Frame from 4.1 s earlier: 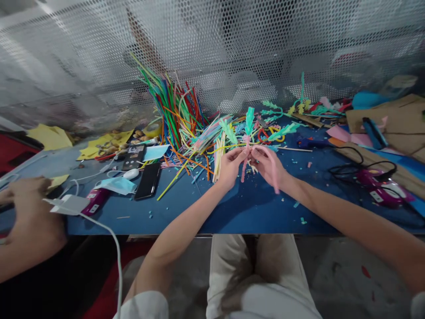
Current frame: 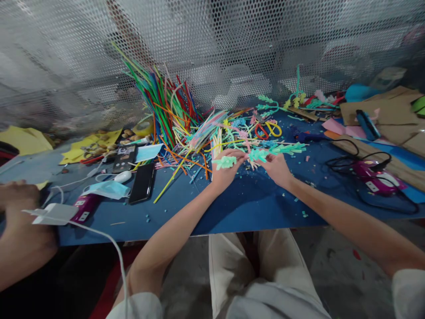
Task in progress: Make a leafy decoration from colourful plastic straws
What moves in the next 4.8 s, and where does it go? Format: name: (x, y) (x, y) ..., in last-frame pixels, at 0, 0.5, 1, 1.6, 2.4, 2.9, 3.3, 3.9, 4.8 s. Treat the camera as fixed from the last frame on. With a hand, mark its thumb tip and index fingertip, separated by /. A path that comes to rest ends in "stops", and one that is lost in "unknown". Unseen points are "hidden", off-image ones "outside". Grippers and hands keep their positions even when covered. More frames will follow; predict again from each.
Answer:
pink pipe-cleaner sprig with green leaves: (251, 156) (250, 152) (247, 146) (250, 146) (252, 147) (234, 141) (250, 146) (253, 147) (257, 157)

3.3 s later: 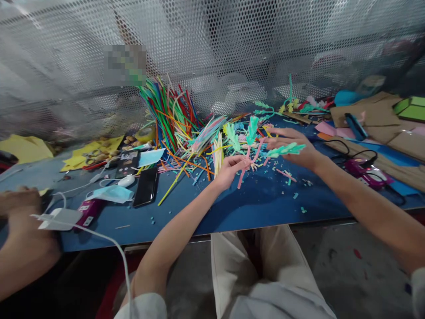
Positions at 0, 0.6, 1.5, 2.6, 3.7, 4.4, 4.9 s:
pink pipe-cleaner sprig with green leaves: (250, 147) (252, 148) (256, 157) (248, 150) (246, 147) (246, 151) (246, 151)
right hand: (275, 149)/(263, 149) (283, 130)/(271, 123) (257, 158)/(258, 162) (253, 160)/(253, 159) (256, 155)/(249, 155) (258, 161)/(248, 160) (255, 159)/(248, 160)

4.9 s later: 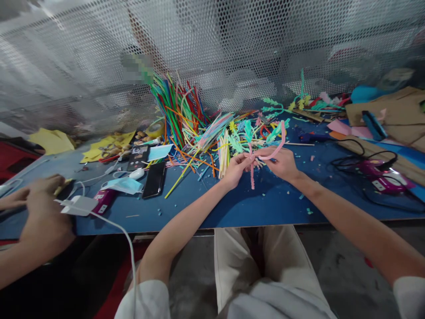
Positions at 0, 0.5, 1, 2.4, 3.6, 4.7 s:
pink pipe-cleaner sprig with green leaves: (252, 148) (257, 141) (263, 136) (259, 143) stops
left hand: (256, 157)/(254, 162) (246, 146)/(238, 143) (182, 135)/(180, 137) (190, 139)/(176, 139) (187, 142)/(182, 133) (167, 144)/(173, 135)
right hand: (260, 157)/(253, 158) (264, 147)/(260, 148) (267, 142)/(265, 143) (261, 149)/(258, 148) stops

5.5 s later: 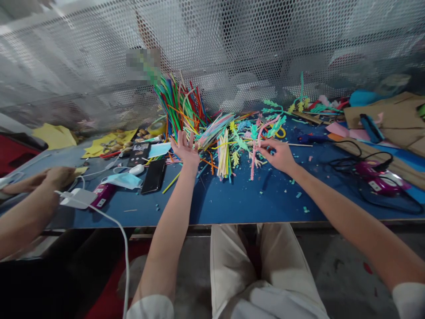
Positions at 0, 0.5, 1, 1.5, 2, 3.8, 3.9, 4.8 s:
left hand: (169, 138)/(178, 129) (152, 144)/(156, 145) (144, 148)/(150, 141) (169, 139)/(157, 136) (189, 128)/(192, 130) (247, 147)/(246, 149) unknown
right hand: (258, 149)/(256, 149) (258, 149)/(256, 150) (257, 150)/(256, 150) (257, 150)/(256, 149) (257, 148)/(256, 148) (255, 150)/(253, 146) (256, 147)/(253, 147) (257, 153)/(254, 158)

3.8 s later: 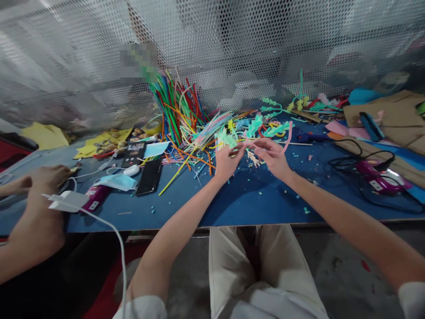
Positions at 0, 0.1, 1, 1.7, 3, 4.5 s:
right hand: (254, 150)/(252, 146) (255, 147)/(251, 146) (256, 153)/(253, 158) (254, 149)/(253, 147) (250, 155)/(250, 153) (255, 149)/(253, 149)

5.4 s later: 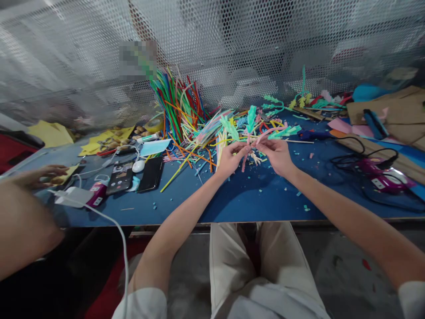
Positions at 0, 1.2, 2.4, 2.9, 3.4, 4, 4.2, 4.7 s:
pink pipe-cleaner sprig with green leaves: (250, 137) (251, 137) (231, 137) (233, 140) (231, 138) (235, 138) stops
left hand: (251, 147)/(251, 147) (252, 148)/(251, 152) (233, 146)/(235, 151) (235, 149)/(238, 155) (231, 147)/(232, 153) (235, 150)/(235, 154) (237, 152)/(237, 158) (239, 152)/(238, 157)
right hand: (254, 145)/(256, 146) (255, 147)/(257, 146) (237, 144)/(245, 139) (241, 142)/(242, 145) (237, 150)/(239, 149) (242, 151)/(241, 150) (242, 148)/(242, 150) (246, 141)/(245, 151)

